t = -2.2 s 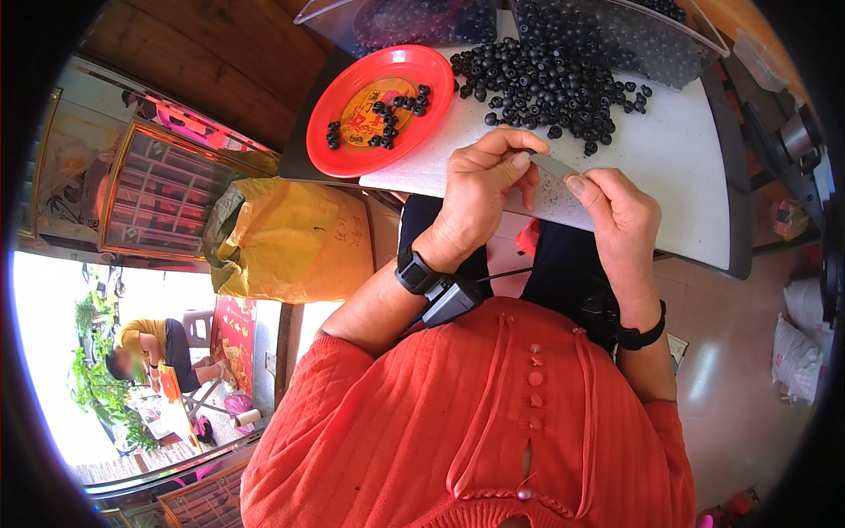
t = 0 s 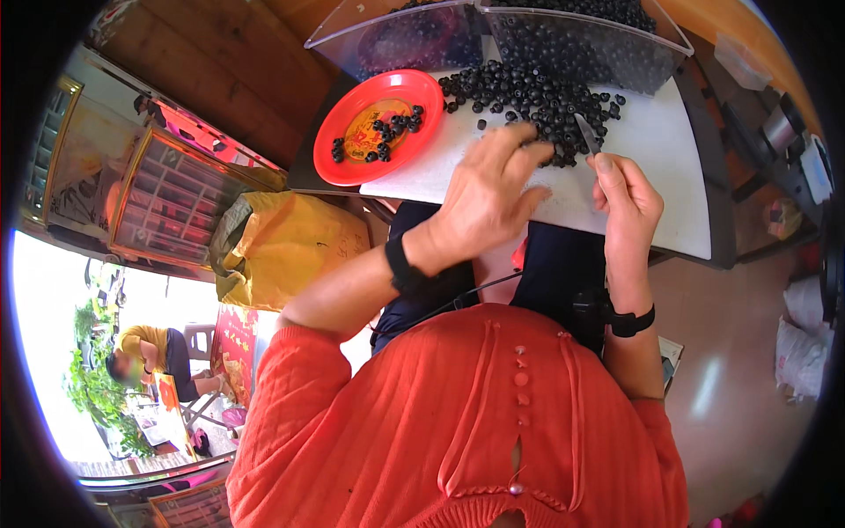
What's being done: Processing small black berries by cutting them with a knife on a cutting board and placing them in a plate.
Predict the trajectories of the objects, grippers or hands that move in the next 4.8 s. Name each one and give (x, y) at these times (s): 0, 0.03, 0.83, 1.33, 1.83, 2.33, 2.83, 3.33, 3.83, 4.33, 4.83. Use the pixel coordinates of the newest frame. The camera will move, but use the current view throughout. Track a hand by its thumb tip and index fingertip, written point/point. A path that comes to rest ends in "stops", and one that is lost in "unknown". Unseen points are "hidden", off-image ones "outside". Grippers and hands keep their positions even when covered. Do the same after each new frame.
small knife: (588, 135) (588, 136) (558, 152) (561, 151) (554, 155) (523, 162) (549, 163) (543, 168) (549, 171) stops
left hand: (546, 203)/(556, 156) (546, 221)/(555, 173) (437, 304)/(448, 299) (481, 133)/(476, 126) (475, 150)/(478, 143) (465, 170)/(466, 162) (511, 174)/(520, 170) (507, 161)/(521, 150) (517, 171)/(537, 155) stops
right hand: (599, 157)/(590, 163) (598, 157)/(590, 163) (571, 168)/(574, 174) (576, 167)/(576, 172) (569, 172)/(572, 174) (537, 163)/(554, 167) (566, 173)/(569, 180) (558, 174)/(570, 189) (563, 178)/(578, 195) (560, 181)/(573, 195) (563, 185)/(576, 196)

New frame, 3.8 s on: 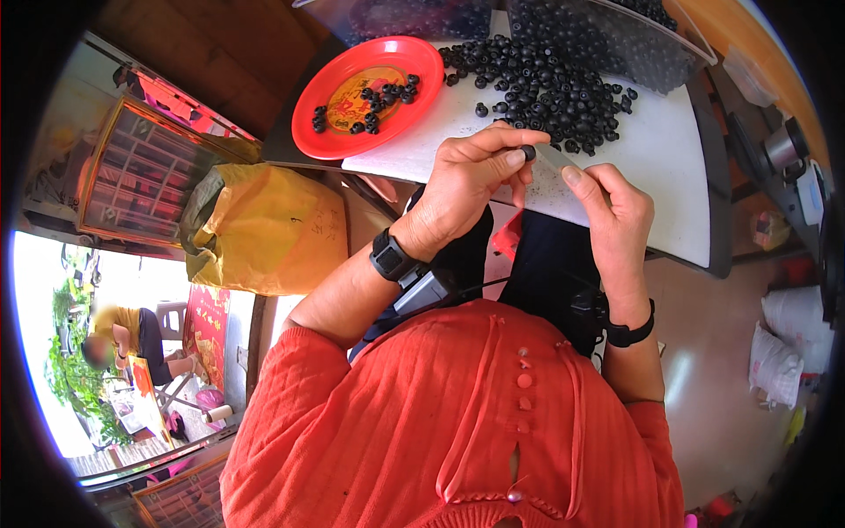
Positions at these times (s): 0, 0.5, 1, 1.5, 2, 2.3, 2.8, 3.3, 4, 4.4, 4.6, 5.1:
small knife: (554, 160) (551, 162) (559, 164) (567, 179) (564, 180) (566, 178) (563, 164) (555, 165) stops
small black berry: (528, 153) (527, 156) (528, 154) (413, 93) hidden hidden hidden hidden hidden hidden hidden hidden
small black berry: (481, 110) (481, 110) (481, 110) (481, 110) (481, 111) (487, 121) (497, 139) (527, 163) stops
left hand: (521, 156)/(544, 141) (519, 156)/(543, 144) (520, 156)/(543, 146) (411, 100)/(425, 83) (469, 114)/(482, 99) (474, 116)/(481, 105) (488, 144)/(496, 132) (517, 164)/(532, 152) (520, 161)/(539, 145) stops
right hand: (570, 169)/(582, 189) (567, 172)/(577, 188) (569, 177)/(581, 190) (578, 190)/(587, 199) (579, 193)/(588, 197) (582, 191)/(591, 196) (579, 178)/(588, 191) (571, 177)/(580, 190) (570, 181)/(580, 192) stops

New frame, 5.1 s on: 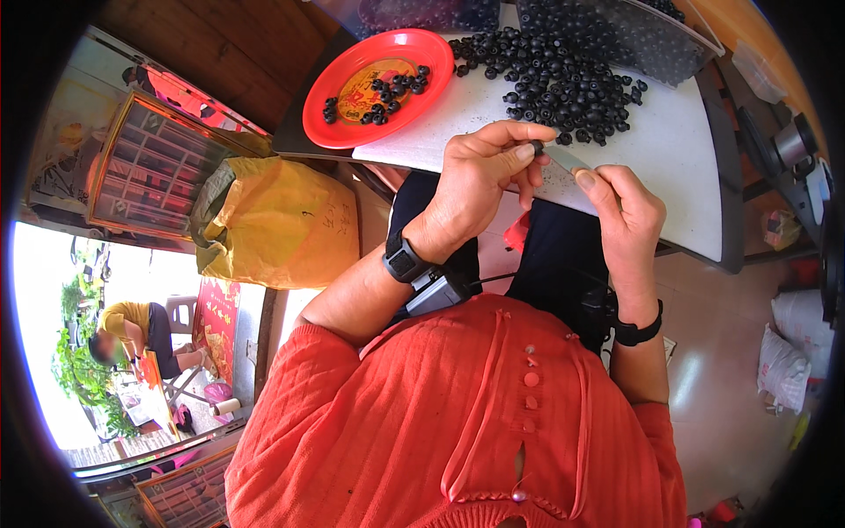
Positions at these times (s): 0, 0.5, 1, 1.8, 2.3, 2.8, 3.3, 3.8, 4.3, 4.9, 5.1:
small knife: (568, 160) (567, 168) (595, 161) (571, 143) (561, 151) stops
small black berry: (536, 147) (522, 137) hidden hidden hidden hidden hidden hidden hidden hidden hidden
small black berry: hidden hidden hidden (517, 130) (538, 137) (543, 145) stops
left hand: (528, 148)/(548, 135) (511, 136)/(529, 122) (483, 122)/(489, 111) (511, 137)/(514, 128) (532, 143)/(542, 132) (535, 145)/(545, 134) (531, 143)/(548, 133) stops
right hand: (583, 174)/(593, 183) (582, 178)/(593, 185) (607, 178)/(607, 185) (600, 155)/(602, 149) (583, 160)/(591, 162) (581, 158)/(592, 163) (582, 159)/(593, 170) stops

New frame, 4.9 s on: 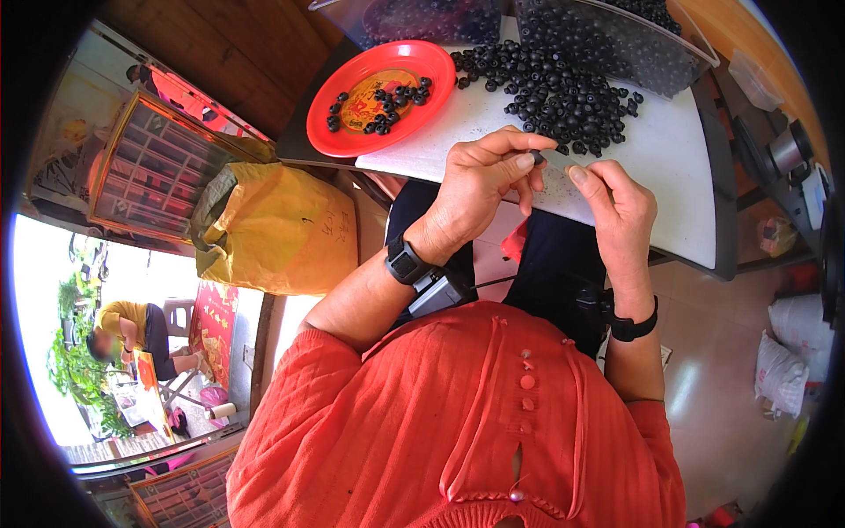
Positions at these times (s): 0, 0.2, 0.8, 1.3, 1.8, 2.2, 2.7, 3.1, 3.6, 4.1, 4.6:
small knife: (560, 161) (559, 162) (561, 163) (560, 165) (584, 155) (585, 154) (570, 155) (563, 160) stops
small black berry: hidden hidden hidden hidden hidden hidden (508, 136) (543, 156) stops
left hand: (526, 156)/(550, 145) (526, 156)/(547, 145) (527, 152)/(546, 144) (536, 161)/(555, 151) (437, 98)/(442, 83) (510, 110)/(510, 97) (500, 136)/(507, 127) (533, 154)/(545, 145) (531, 158)/(546, 146) (530, 161)/(553, 145) (532, 160)/(555, 146)
right hand: (576, 169)/(585, 183) (575, 169)/(585, 182) (574, 171)/(584, 183) (577, 171)/(587, 180) (597, 167)/(598, 174) (597, 168)/(598, 175) (586, 165)/(593, 175) (579, 171)/(586, 183) stops

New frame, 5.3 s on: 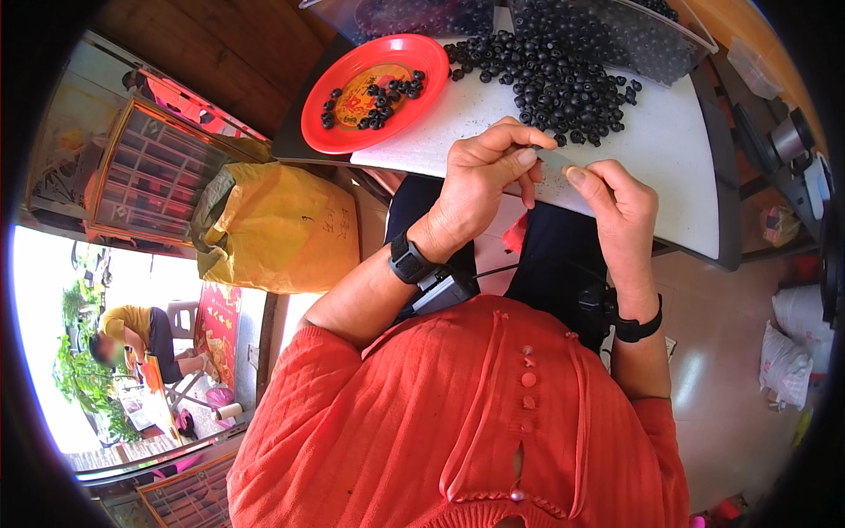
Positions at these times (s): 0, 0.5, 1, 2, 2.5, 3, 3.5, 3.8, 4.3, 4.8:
small knife: (556, 161) (561, 155) (605, 146) (594, 146) (588, 146) (559, 155) (562, 156) (563, 157) (562, 160) (569, 154)
small black berry: (536, 150) (539, 151) (443, 88) hidden hidden hidden hidden hidden hidden hidden
left hand: (528, 153)/(551, 142) (529, 151)/(552, 140) (443, 99)/(461, 79) (546, 158)/(544, 148) (509, 148)/(516, 137) (535, 155)/(546, 145) (532, 154)/(546, 139) (535, 156)/(552, 139) (532, 158)/(553, 142) (523, 148)/(540, 134)
right hand: (573, 170)/(582, 185) (576, 164)/(587, 179) (618, 161)/(618, 175) unknown

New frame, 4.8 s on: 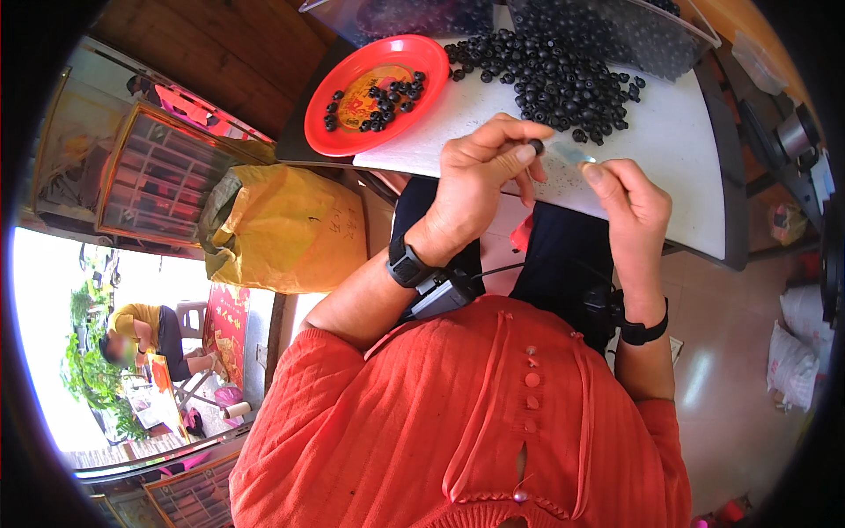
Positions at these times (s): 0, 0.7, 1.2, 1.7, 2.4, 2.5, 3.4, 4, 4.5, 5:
small knife: (572, 154) (604, 145) (599, 149) (599, 153) (598, 152) (599, 152) (595, 156) (573, 157) (558, 148) (556, 148)
left hand: (525, 149)/(542, 134) (569, 140)/(575, 86) (532, 165)/(544, 118) (486, 151)/(490, 128) (528, 152)/(521, 141) (530, 150)/(521, 140) (524, 148)/(525, 141) (520, 159)/(523, 147) (522, 139)/(538, 136) (523, 144)/(543, 131)
right hand: (587, 167)/(594, 180) (616, 160)/(609, 167) (613, 166)/(612, 176) (611, 168)/(613, 181) (609, 166)/(613, 182) (610, 166)/(614, 181) (607, 168)/(613, 184) (591, 167)/(604, 179) (575, 158)/(585, 173) (576, 157)/(584, 172)

